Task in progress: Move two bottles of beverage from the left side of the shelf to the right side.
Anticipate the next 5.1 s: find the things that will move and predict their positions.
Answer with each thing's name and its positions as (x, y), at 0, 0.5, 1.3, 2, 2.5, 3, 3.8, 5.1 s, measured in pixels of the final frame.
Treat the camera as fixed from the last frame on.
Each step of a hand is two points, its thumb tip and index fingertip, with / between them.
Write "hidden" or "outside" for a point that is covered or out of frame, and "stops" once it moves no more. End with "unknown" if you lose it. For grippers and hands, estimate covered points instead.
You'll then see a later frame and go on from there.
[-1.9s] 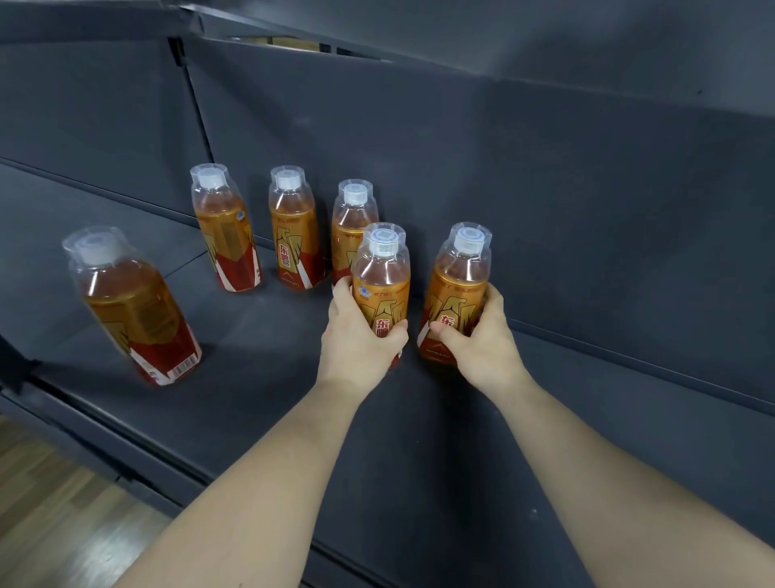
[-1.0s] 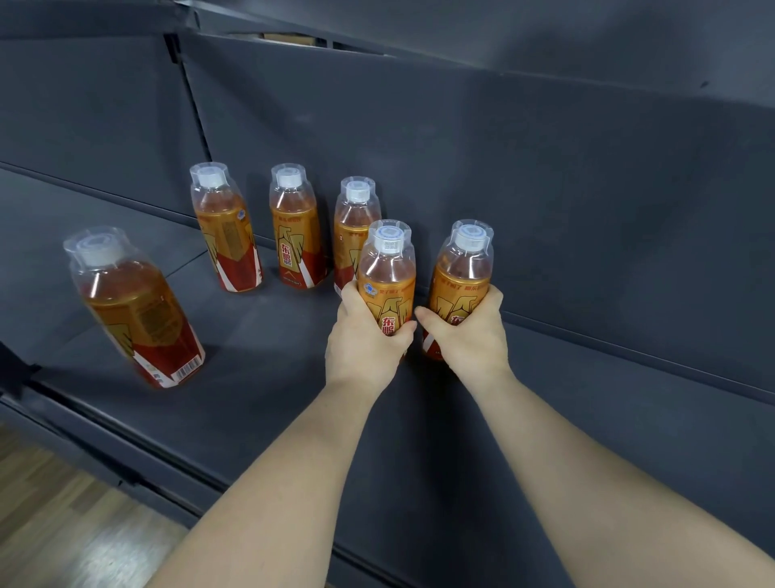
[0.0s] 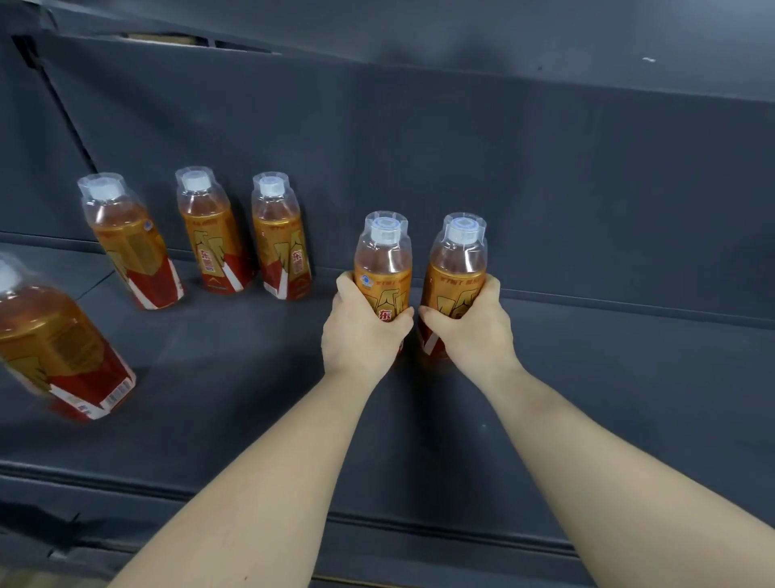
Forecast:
amber drink bottle with white cap: (384, 279) (600, 327) outside outside hidden hidden outside outside
amber drink bottle with white cap: (454, 282) (709, 363) outside hidden hidden hidden hidden outside
left hand: (413, 304)/(359, 276) (624, 363)/(556, 313) outside outside unknown
right hand: (421, 304)/(465, 274) (639, 369)/(702, 349) outside unknown

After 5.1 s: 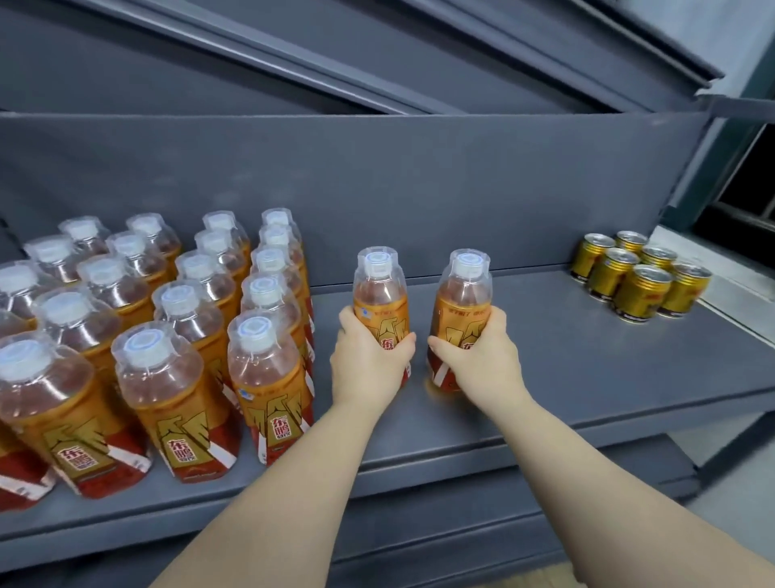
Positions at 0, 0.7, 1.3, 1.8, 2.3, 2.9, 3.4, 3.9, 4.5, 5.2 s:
amber drink bottle with white cap: (381, 312) (362, 285) (352, 265) (348, 255) stops
amber drink bottle with white cap: (460, 316) (420, 278) (407, 257) (399, 250) (398, 251) stops
left hand: (413, 330)/(360, 309) (390, 300)/(346, 284) (375, 283)/(333, 261) (370, 275)/(331, 254) (368, 278)/(326, 263) (367, 280)/(325, 265) (371, 283)/(317, 268) (404, 308)/(365, 285) (439, 374)/(398, 335) (437, 481)/(391, 425)
right hand: (432, 334)/(471, 313) (399, 301)/(425, 281) (388, 279)/(412, 258) (379, 273)/(405, 252) (379, 281)/(404, 260) (376, 282)/(404, 259) (376, 284)/(413, 260) (416, 308)/(423, 287) (448, 364)/(451, 335) (464, 470)/(472, 413)

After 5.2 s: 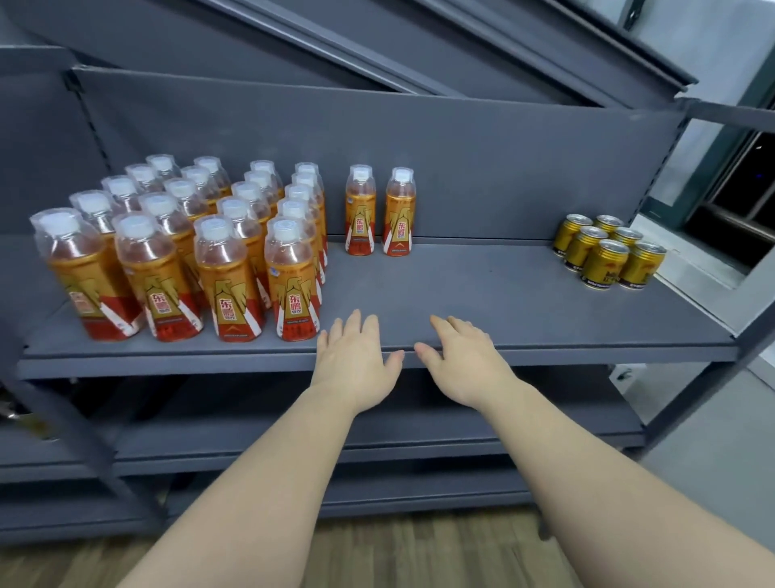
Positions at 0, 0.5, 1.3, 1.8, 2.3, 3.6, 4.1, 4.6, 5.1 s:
left hand: (399, 347)/(373, 315) (327, 397)/(288, 360) outside outside outside outside outside outside outside
right hand: (419, 342)/(434, 314) (341, 385)/(355, 348) outside outside outside outside outside outside outside

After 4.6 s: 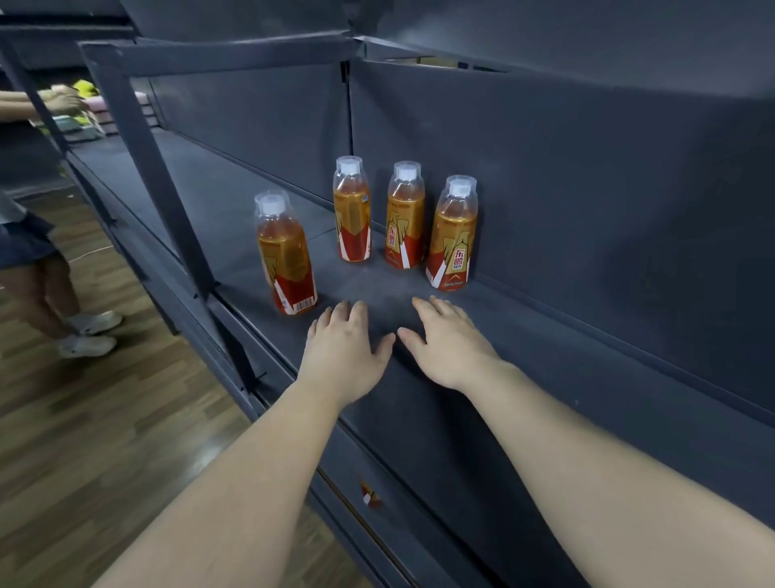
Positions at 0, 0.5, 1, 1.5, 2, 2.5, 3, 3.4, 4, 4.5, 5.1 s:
amber drink bottle with white cap: (286, 255) (286, 255) (286, 250) (287, 232) (293, 220) (294, 220) (294, 222) (295, 223) (296, 223) (339, 242) (478, 311)
amber drink bottle with white cap: (352, 210) (352, 210) (352, 210) (352, 210) (353, 206) (353, 213) (358, 224) (358, 224) (356, 229) (400, 254) (570, 356)
left hand: (391, 332)/(362, 312) (295, 285)/(260, 283) (307, 270)/(270, 243) (313, 252)/(278, 233) (320, 239)/(280, 229) (321, 240)/(284, 232) (322, 246)/(283, 233) (323, 249)/(284, 233) (322, 247)/(285, 233) (365, 272)/(328, 250) (506, 359)/(452, 310)
right hand: (401, 325)/(416, 294) (341, 290)/(364, 263) (333, 268)/(364, 238) (330, 246)/(373, 219) (327, 233)/(376, 215) (338, 235)/(368, 216) (338, 242)/(376, 218) (335, 241)/(376, 219) (337, 248)/(370, 231) (368, 271)/(410, 255) (516, 366)/(591, 356)

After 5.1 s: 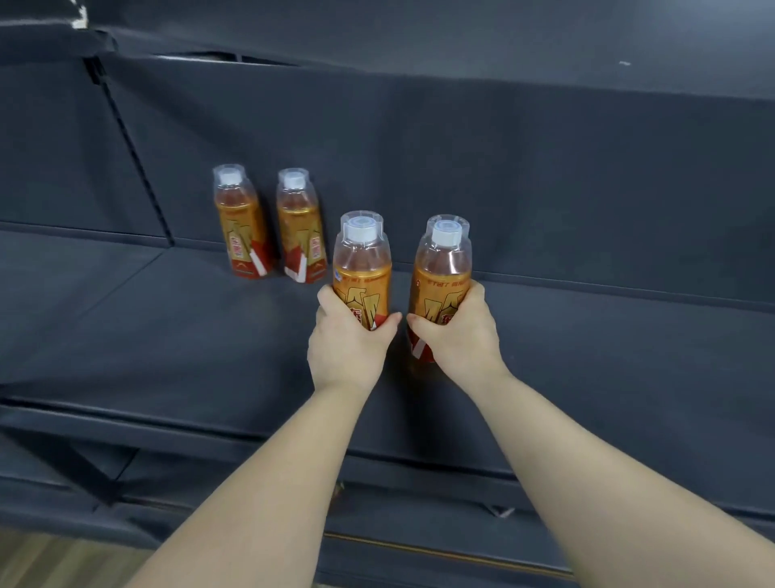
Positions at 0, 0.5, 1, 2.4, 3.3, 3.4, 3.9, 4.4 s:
amber drink bottle with white cap: (362, 280) (572, 327) outside hidden outside outside outside outside
amber drink bottle with white cap: (440, 286) (698, 366) outside hidden hidden hidden hidden outside
left hand: (399, 309)/(337, 289) (614, 371)/(537, 328) outside/(772, 379) unknown
right hand: (407, 311)/(451, 281) (633, 380)/(695, 361) outside unknown

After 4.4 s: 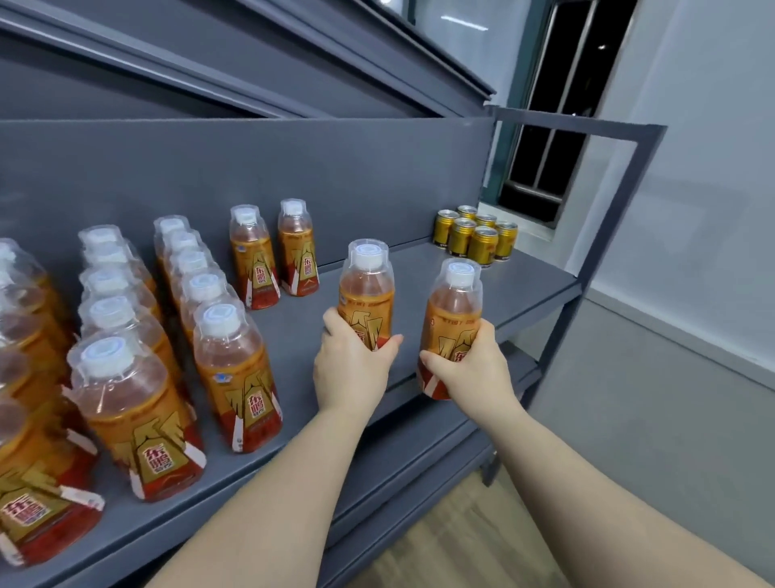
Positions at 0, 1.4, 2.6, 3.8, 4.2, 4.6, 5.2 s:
amber drink bottle with white cap: (366, 304) (269, 282) (263, 279) stops
amber drink bottle with white cap: (451, 326) (322, 276) (310, 272) (306, 272) (310, 269) (299, 269) (299, 269)
left hand: (399, 330)/(341, 312) (307, 288)/(257, 289) (298, 297)/(247, 288) (296, 296)/(245, 287) (303, 296)/(239, 280) (327, 293)/(279, 280) (354, 383)/(308, 372)
right hand: (421, 350)/(457, 324) (319, 286)/(332, 271) (308, 289)/(323, 265) (301, 290)/(318, 266) (309, 292)/(332, 266) (341, 293)/(343, 276) (360, 376)/(340, 350)

